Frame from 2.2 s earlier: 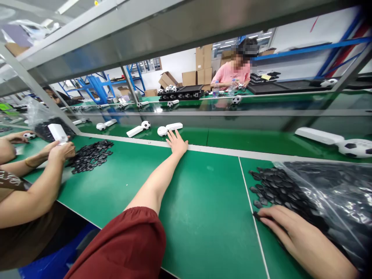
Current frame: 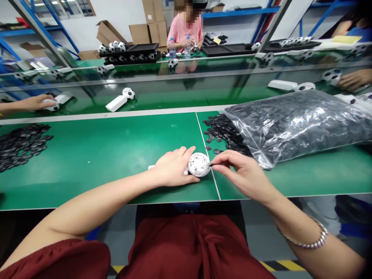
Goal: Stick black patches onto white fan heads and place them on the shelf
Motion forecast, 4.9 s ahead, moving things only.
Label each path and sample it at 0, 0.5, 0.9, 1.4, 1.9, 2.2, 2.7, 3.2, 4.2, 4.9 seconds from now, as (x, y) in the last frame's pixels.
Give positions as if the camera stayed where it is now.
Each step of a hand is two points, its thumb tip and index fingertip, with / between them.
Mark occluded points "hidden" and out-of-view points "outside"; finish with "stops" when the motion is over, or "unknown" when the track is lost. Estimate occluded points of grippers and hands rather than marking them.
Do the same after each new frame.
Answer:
white handheld fan: (191, 165) (190, 164) (191, 163) (181, 156) (180, 155) (180, 153) (182, 153) (181, 154) (183, 150) (183, 146)
small black patch: (209, 164) (202, 168) (197, 171) (184, 164) (179, 163) (179, 159) (181, 160) hidden hidden hidden
small black patch: hidden hidden hidden (207, 148) (196, 163) (194, 161) (194, 162) (191, 166) (179, 165) hidden
left hand: (200, 181)/(196, 148) (201, 177)/(200, 150) (202, 176)/(202, 154) (176, 160)/(193, 145) (189, 174)/(192, 143) (198, 167)/(193, 147) (195, 166)/(193, 150) (195, 173)/(195, 150) (183, 172)/(196, 152) (192, 167)/(196, 156)
right hand: (214, 166)/(212, 165) (200, 173)/(198, 167) (200, 172)/(201, 153) (207, 148)/(205, 147) (198, 163)/(198, 163) (195, 161)/(198, 161) (194, 163)/(193, 150) (210, 139)/(208, 139) (198, 160)/(198, 161) (191, 162)/(194, 163)

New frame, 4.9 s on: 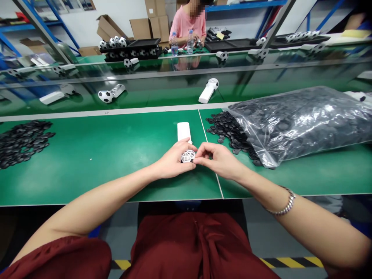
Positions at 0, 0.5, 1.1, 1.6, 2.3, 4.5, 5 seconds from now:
white handheld fan: (186, 145) (187, 147) (190, 148) (190, 148) (184, 150) (228, 63) (228, 63)
white handheld fan: (58, 94) (58, 94) (58, 94) (58, 94) (58, 94) (58, 94) (137, 66)
small black patch: (192, 160) (191, 162) (179, 160) (177, 160) (177, 158) hidden hidden
small black patch: hidden (218, 147) (202, 151) (188, 158) (188, 158) hidden hidden
left hand: (195, 166)/(198, 155) (190, 167)/(197, 152) (184, 167)/(191, 148) (186, 165)/(192, 150) (189, 162)/(191, 152) (143, 92)/(126, 85) (140, 95)/(128, 88)
right hand: (193, 161)/(197, 162) (219, 149)/(219, 148) (204, 153)/(200, 150) (192, 159)/(188, 161) (189, 158)/(193, 156) unknown

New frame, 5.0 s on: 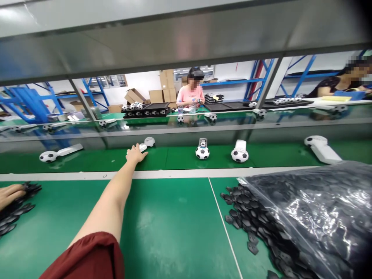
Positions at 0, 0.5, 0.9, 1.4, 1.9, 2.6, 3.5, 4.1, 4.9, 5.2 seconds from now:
white handheld fan: (144, 145) (154, 170) (198, 272) outside outside outside outside outside outside outside
small black patch: hidden hidden hidden hidden hidden hidden (272, 270) outside outside outside
left hand: (147, 151)/(137, 144) (153, 166)/(147, 164) outside/(172, 254) outside/(216, 224) outside/(221, 246) outside/(221, 251) outside/(232, 274) outside/(224, 266) outside outside

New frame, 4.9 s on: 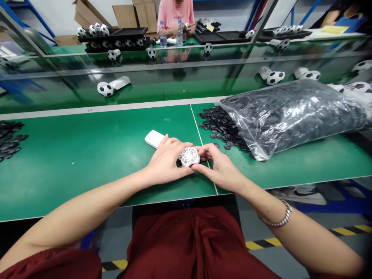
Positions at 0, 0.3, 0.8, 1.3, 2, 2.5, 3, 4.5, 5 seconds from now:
white handheld fan: (180, 153) (179, 152) (179, 150) (183, 149) (185, 148) (187, 149) (183, 152) (182, 151) (157, 83)
small black patch: (191, 166) (190, 165) (185, 169) (178, 168) hidden hidden hidden hidden hidden
small black patch: hidden hidden (214, 148) (189, 171) (192, 167) (190, 168) (166, 169) hidden hidden
small black patch: hidden hidden hidden hidden hidden (224, 156) (206, 158) (175, 164) hidden
left hand: (196, 170)/(193, 147) (195, 172)/(193, 147) (195, 176)/(194, 149) (188, 178)/(199, 152) (193, 172)/(202, 151) (193, 176)/(199, 153) (170, 174)/(184, 155) (173, 169)/(179, 154) (163, 91)/(158, 82)
right hand: (193, 167)/(200, 158) (203, 151)/(206, 150) (213, 149)/(215, 149) (202, 171)/(190, 176) (191, 167)/(195, 160) (225, 157)/(223, 153) (209, 158)/(207, 158) (187, 164)/(184, 160) unknown

